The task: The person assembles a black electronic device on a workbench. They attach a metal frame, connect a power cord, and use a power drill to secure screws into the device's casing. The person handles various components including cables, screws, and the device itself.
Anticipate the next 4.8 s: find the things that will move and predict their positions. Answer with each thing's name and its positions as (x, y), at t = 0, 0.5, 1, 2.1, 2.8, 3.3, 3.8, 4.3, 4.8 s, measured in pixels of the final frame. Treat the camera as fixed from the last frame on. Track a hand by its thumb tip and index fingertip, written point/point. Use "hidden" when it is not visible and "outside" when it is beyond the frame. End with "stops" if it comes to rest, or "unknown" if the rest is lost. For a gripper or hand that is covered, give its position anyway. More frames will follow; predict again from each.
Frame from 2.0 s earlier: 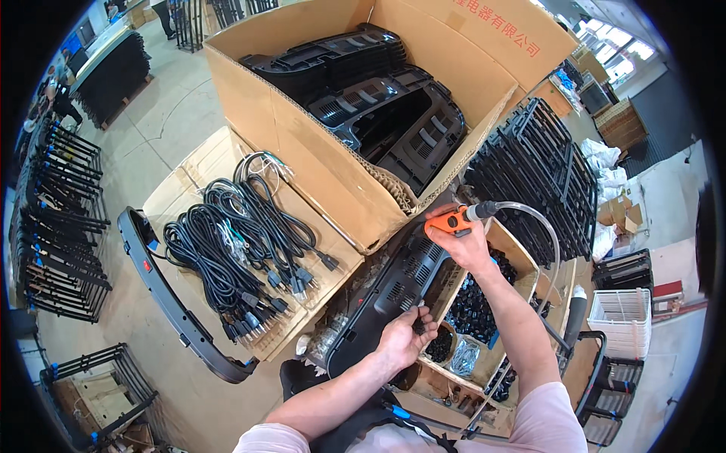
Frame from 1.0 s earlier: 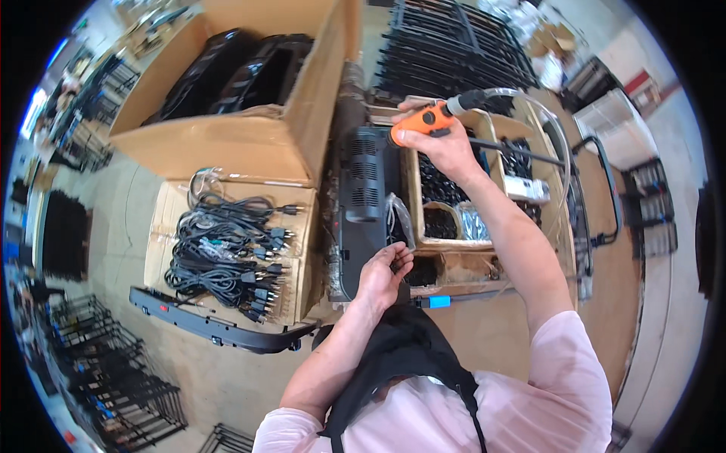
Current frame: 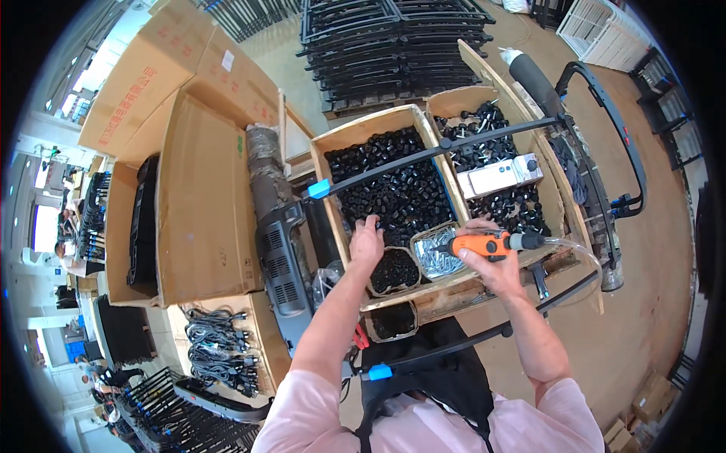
orange pneumatic screwdriver: (484, 243) (435, 203) (435, 219) stops
small black plastic roller: hidden (368, 222) (380, 304) (379, 305) (353, 319) (298, 341) (296, 336) hidden hidden
small black plastic roller: hidden hidden (380, 315) hidden hidden hidden hidden (317, 332) (314, 319)
left hand: (381, 233)/(376, 221) (378, 224)/(374, 217) (370, 298)/(380, 292) (372, 308)/(382, 304) (350, 318)/(361, 319) (324, 366)/(331, 359) (315, 367)/(323, 356) (316, 337)/(324, 327) (314, 317)/(323, 313)
right hand: (462, 253)/(468, 225) (420, 210)/(428, 193) (438, 241)/(445, 239) (395, 270)/(395, 271) (352, 331)/(348, 320) (299, 346)/(291, 337) (304, 331)/(296, 319) (306, 323)/(304, 317) (314, 326)/(306, 315)

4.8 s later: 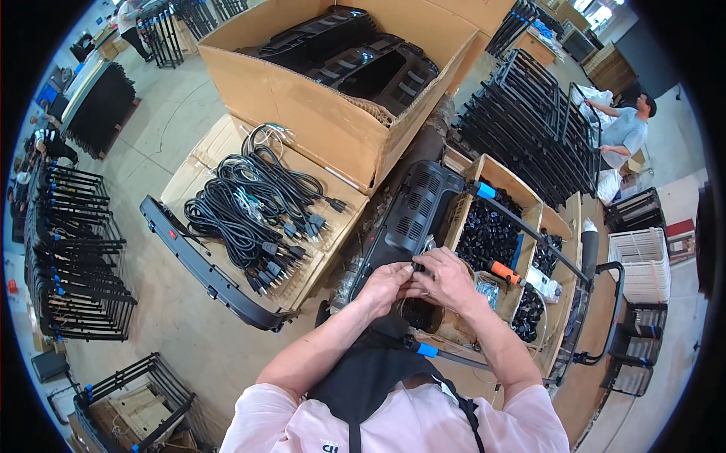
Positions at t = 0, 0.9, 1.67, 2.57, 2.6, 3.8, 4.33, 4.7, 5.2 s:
orange pneumatic screwdriver: (505, 273) (505, 273) (505, 273) (505, 273) (505, 273) (492, 238) (521, 266) (505, 247) (494, 228)
small black plastic roller: (416, 268) (414, 179) hidden hidden hidden hidden hidden hidden hidden
handful of small black screws: hidden hidden hidden (451, 279) (446, 278) (436, 301) (448, 262) (436, 248) (430, 238)
left hand: (410, 266)/(420, 269) (410, 277)/(420, 279) (442, 283)/(447, 288) (443, 265)/(452, 267) (444, 265)/(452, 266) (438, 284)/(442, 284) (447, 238)/(453, 247) (435, 225)/(443, 228) (425, 213)/(438, 217)
right hand: (421, 274)/(420, 259) (408, 193)/(411, 181) (444, 283)/(441, 278) (472, 283)/(467, 275) (473, 284)/(468, 277) (481, 239)/(490, 233) (505, 265)/(515, 243) (488, 248)/(500, 225) (476, 228)/(487, 206)

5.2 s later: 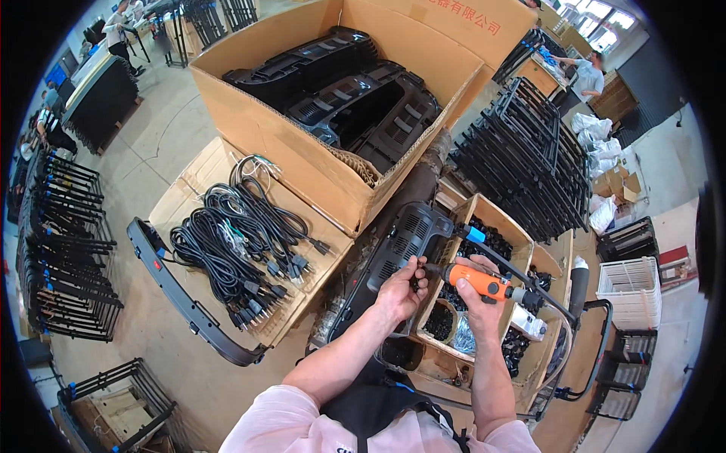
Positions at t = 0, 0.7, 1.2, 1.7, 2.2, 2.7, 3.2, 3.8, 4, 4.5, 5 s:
orange pneumatic screwdriver: (479, 282) (447, 225) (441, 217) (431, 203) (457, 244) (457, 258) (441, 239) (428, 228) (426, 225) (449, 284) (443, 340)
handful of small black screws: (414, 283) hidden hidden hidden (399, 274) (399, 274) (410, 292) hidden hidden hidden (378, 337)
left hand: (411, 258)/(423, 261) (413, 279)/(423, 279) (404, 272)/(414, 273) (399, 265)/(409, 267) (390, 251)/(402, 255) (391, 249)/(402, 253) (404, 271)/(417, 274) (400, 313)/(413, 318) (395, 314)/(408, 319) (386, 316)/(398, 318) (373, 313)/(386, 317)
right hand: (460, 282)/(474, 258) (428, 226)/(440, 208) (421, 221)/(432, 201) (410, 212)/(417, 199) (434, 247)/(445, 222) (436, 261)/(448, 235) (420, 242)/(434, 220) (408, 233)/(416, 215) (404, 232)/(411, 217) (429, 287)/(441, 258) (422, 343)/(435, 313)

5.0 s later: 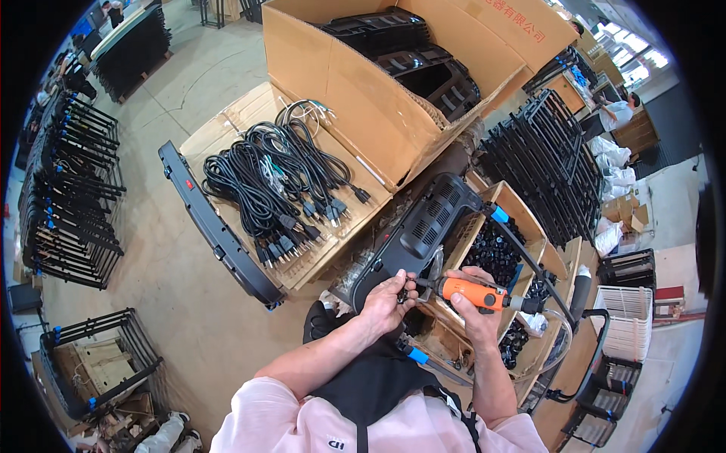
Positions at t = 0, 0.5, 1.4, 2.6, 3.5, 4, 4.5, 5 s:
orange pneumatic screwdriver: (475, 294) (456, 287) (435, 265) (442, 277) (428, 292) (412, 287) (477, 303) (477, 425)
handful of small black screws: (402, 296) (402, 304) hidden (382, 299) (382, 298) (382, 301) (383, 302) hidden
left hand: (401, 271)/(412, 277) (397, 282)/(411, 286) (391, 292)/(400, 296) (375, 276)/(388, 279) (375, 278)/(389, 275) (379, 281)/(388, 278) (382, 282)/(396, 280) (464, 268)/(467, 270)
right hand: (454, 297)/(468, 270) (434, 291)/(447, 264) (414, 268)/(425, 242) (418, 284)/(428, 253) (406, 297)/(417, 268) (389, 290)/(393, 271) (459, 306)/(476, 280) (477, 420)/(489, 411)

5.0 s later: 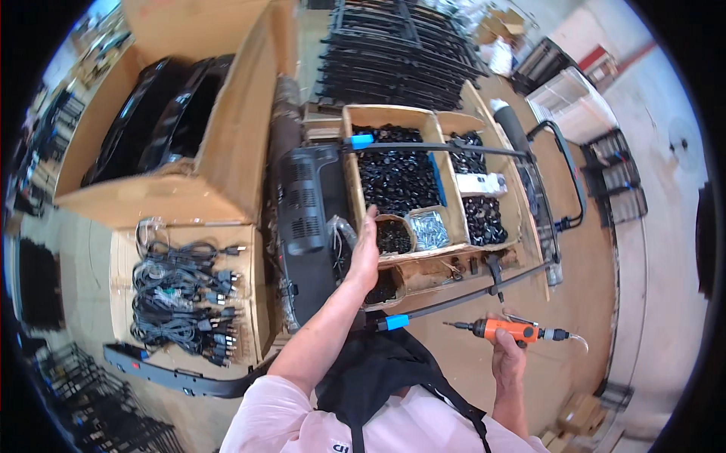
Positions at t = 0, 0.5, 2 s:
orange pneumatic screwdriver: (507, 330) (455, 315) (435, 282)
left hand: (365, 220)/(376, 213) (420, 308)/(399, 311) (413, 296)/(394, 306)
right hand: (500, 331)/(507, 311) (455, 308)/(452, 308) (405, 133)/(410, 138)

